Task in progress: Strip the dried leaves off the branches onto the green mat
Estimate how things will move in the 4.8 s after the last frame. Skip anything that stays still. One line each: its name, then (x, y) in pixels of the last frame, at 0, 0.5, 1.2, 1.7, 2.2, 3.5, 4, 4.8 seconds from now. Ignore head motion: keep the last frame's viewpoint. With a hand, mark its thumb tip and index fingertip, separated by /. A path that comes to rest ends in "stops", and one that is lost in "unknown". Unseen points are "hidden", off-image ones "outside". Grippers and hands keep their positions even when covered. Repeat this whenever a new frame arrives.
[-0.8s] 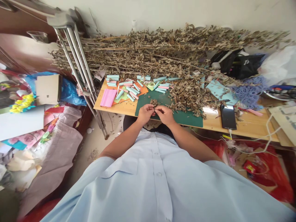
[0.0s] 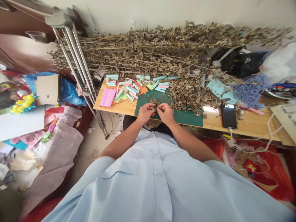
left hand: (155, 110)/(154, 106) (154, 108)/(153, 105) (155, 110)/(154, 106) (155, 111)/(155, 106) (155, 109)/(153, 105) (151, 108)/(151, 105) (186, 130)/(183, 128) (214, 145)/(211, 143)
right hand: (157, 109)/(159, 108) (156, 110)/(157, 108) (156, 109)/(157, 107) (157, 109)/(158, 108) (156, 110)/(157, 108) (162, 104)/(161, 101) (117, 135)/(108, 136) (98, 162)/(81, 167)

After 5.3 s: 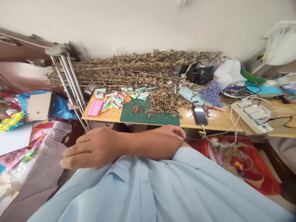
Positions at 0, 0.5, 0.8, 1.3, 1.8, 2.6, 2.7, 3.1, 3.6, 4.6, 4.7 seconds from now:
left hand: (186, 137)/(187, 136) (194, 147)/(191, 144) (199, 154)/(197, 149) (199, 154)/(198, 149) (157, 122)/(157, 126) (137, 115)/(136, 116) (137, 115)/(136, 116) (137, 115)/(137, 116) (136, 114)/(137, 112) (138, 115)/(138, 112) (138, 114)/(138, 114)
right hand: (81, 159)/(67, 164) (88, 166)/(76, 171) (98, 163)/(85, 167) (105, 161)/(94, 164) (146, 123)/(142, 121) (197, 104)/(199, 104) (198, 104)/(198, 105) (179, 103)/(177, 103) (138, 114)/(137, 113) stops

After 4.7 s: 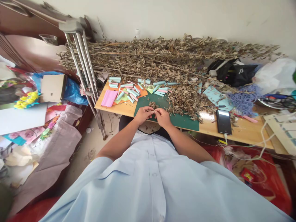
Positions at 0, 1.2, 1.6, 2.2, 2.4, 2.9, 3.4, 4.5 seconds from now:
left hand: (155, 112)/(154, 111) (154, 113)/(154, 115) (154, 113)/(154, 115) (153, 111)/(153, 110) (151, 107)/(152, 110) (153, 110)/(151, 111) (153, 112)/(153, 112) (151, 106)/(152, 110)

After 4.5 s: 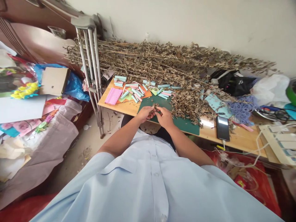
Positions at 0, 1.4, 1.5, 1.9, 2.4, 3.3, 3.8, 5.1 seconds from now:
left hand: (155, 107)/(155, 111) (157, 111)/(156, 113) (157, 111)/(156, 114) (156, 112)/(156, 113) (156, 110)/(154, 111) (156, 111)/(155, 112) (156, 111)/(154, 112) (155, 115)/(158, 111)

